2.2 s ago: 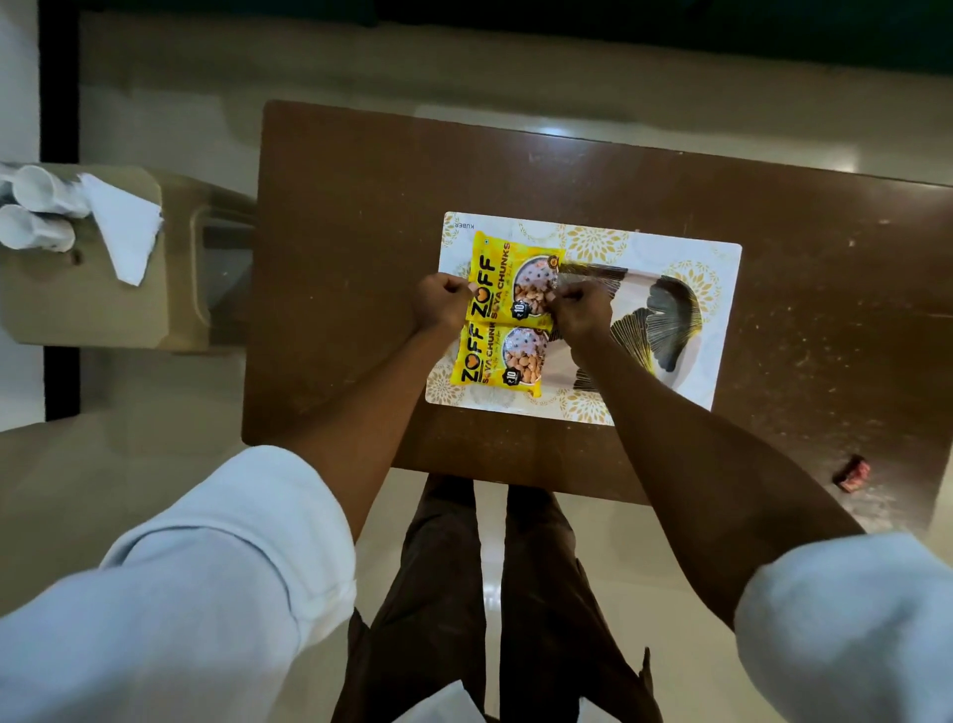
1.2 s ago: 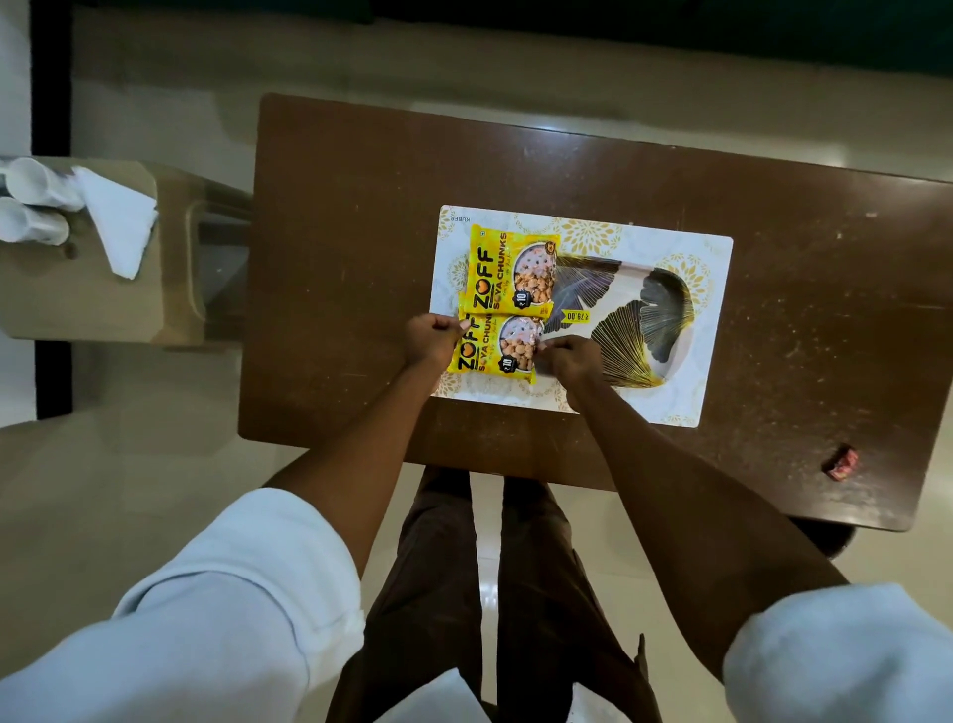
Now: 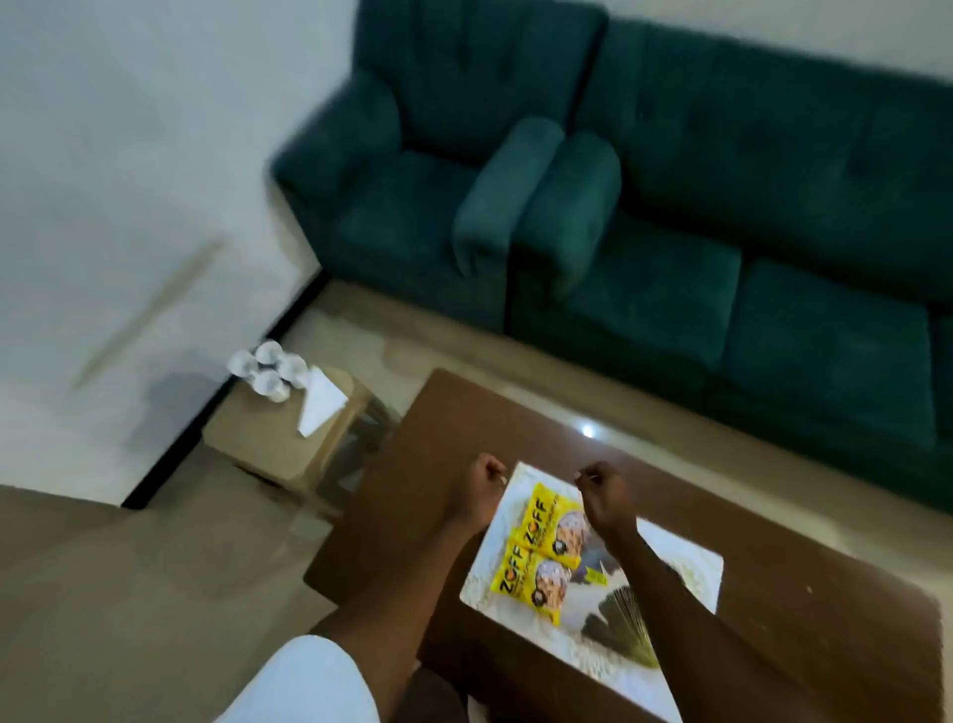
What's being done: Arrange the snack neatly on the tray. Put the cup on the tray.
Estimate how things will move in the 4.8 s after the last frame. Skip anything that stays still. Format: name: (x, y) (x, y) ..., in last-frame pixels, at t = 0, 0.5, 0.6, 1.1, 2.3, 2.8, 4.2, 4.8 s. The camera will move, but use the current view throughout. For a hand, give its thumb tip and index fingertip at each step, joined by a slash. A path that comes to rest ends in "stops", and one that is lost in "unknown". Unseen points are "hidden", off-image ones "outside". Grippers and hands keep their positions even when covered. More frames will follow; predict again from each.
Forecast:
small white cup: (270, 385) (270, 385) (270, 385) (270, 385) (268, 375) (267, 377) (711, 490) (601, 550)
small white cup: (295, 370) (295, 370) (295, 370) (295, 370) (289, 366) (287, 364) (760, 510) (629, 562)
left hand: (497, 484)/(499, 478) (234, 175)/(223, 156) (87, 111)/(65, 78) outside (276, 381)/(254, 360) (277, 380)/(254, 362) (728, 532)/(713, 476) (609, 571)/(605, 541)
right hand: (582, 481)/(583, 486) (370, 134)/(399, 114) (236, 64)/(280, 21) outside (280, 390)/(291, 358) (274, 387)/(287, 356) (716, 520)/(770, 504) (611, 571)/(640, 555)

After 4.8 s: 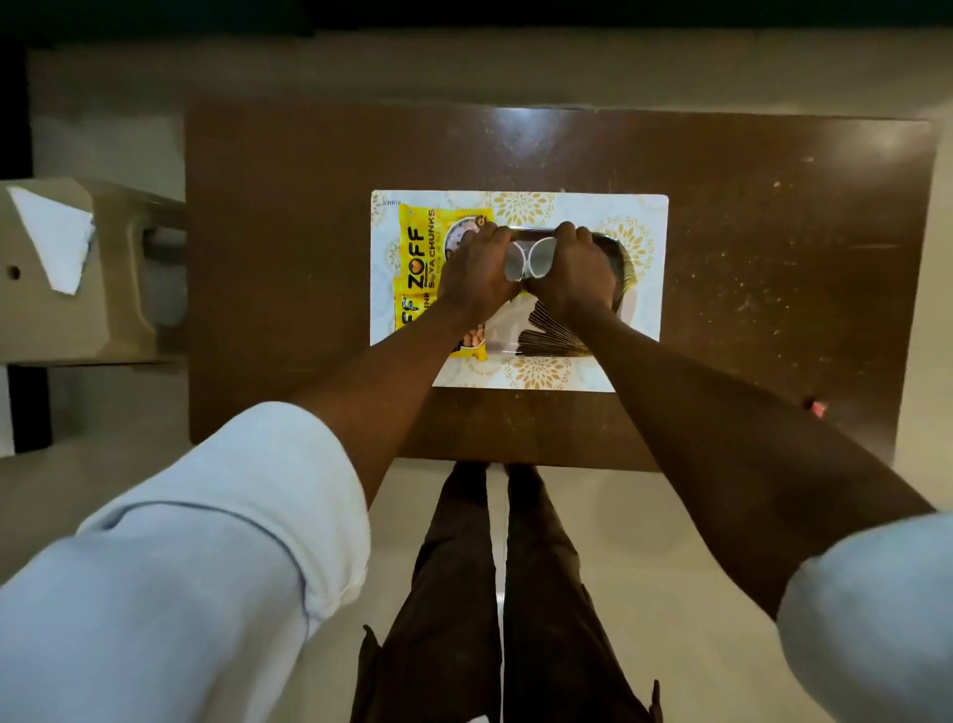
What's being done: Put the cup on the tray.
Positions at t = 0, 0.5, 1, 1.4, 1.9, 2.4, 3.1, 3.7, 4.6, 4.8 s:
left hand: (521, 281)/(508, 247) (521, 268)/(513, 227) (476, 235)/(440, 153) unknown
right hand: (525, 280)/(558, 244) (519, 263)/(563, 230) (560, 221)/(633, 123) unknown

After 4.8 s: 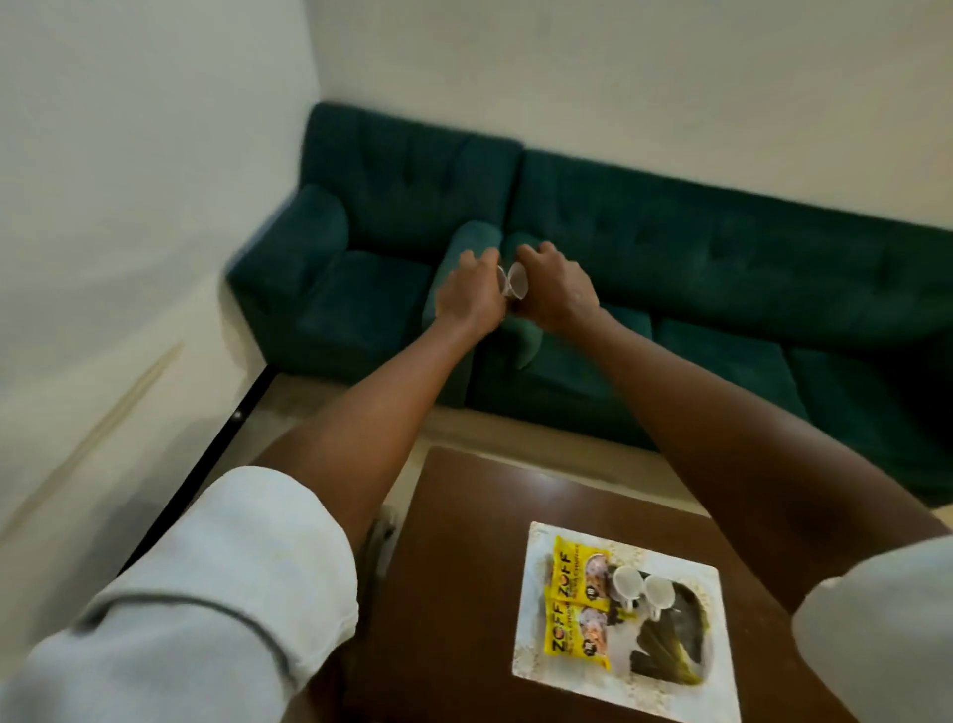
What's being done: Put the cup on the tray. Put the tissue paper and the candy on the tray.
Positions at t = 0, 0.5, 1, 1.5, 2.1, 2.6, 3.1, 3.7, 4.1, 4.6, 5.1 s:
small white cup: (496, 280) (726, 305) (669, 533) (641, 641) (636, 629) stops
small white cup: (520, 280) (756, 311) (697, 529) (667, 640) (663, 634) stops
folded white tissue paper: (328, 498) (328, 498) (328, 498) (328, 498) (328, 498) (328, 498) (328, 498) (328, 498) (328, 498) (321, 490) (363, 473)
left hand: (504, 289)/(493, 274) (741, 331)/(727, 299) (677, 556)/(675, 526) (654, 660)/(645, 618) (643, 649)/(642, 600) (692, 578)/(666, 524) (658, 199)/(625, 86) (184, 194)/(89, 101) (289, 475)/(267, 467) (314, 514)/(294, 515) (364, 479)/(362, 482)
right hand: (503, 311)/(522, 272) (740, 345)/(773, 301) (691, 549)/(704, 514) (660, 659)/(673, 615) (649, 653)/(675, 610) (700, 573)/(724, 528) (744, 183)/(802, 93) (283, 189)/(311, 106) (314, 462)/(323, 432) (340, 522)/(331, 504) (378, 456)/(383, 474)

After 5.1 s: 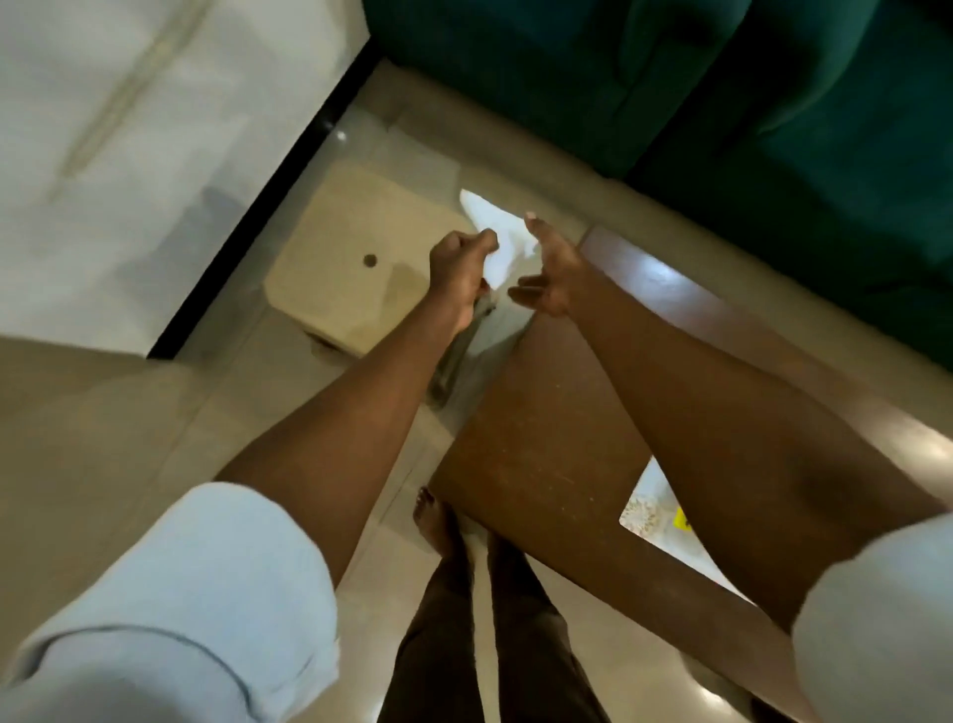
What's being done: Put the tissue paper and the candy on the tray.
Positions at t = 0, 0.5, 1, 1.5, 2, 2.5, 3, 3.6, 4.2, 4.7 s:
folded white tissue paper: (502, 237) outside outside outside (864, 573) (851, 553) stops
red wrapped candy: outside outside outside outside outside outside outside outside (926, 626) (906, 597)
left hand: (504, 247)/(500, 251) outside outside outside (858, 632)/(848, 630) (847, 613)/(844, 618) outside outside (926, 646)/(911, 628) (914, 628)/(900, 605)
right hand: (535, 215)/(529, 246) outside outside outside (905, 593)/(905, 585) (905, 595)/(907, 596) outside outside (922, 635)/(921, 623) (910, 608)/(906, 597)

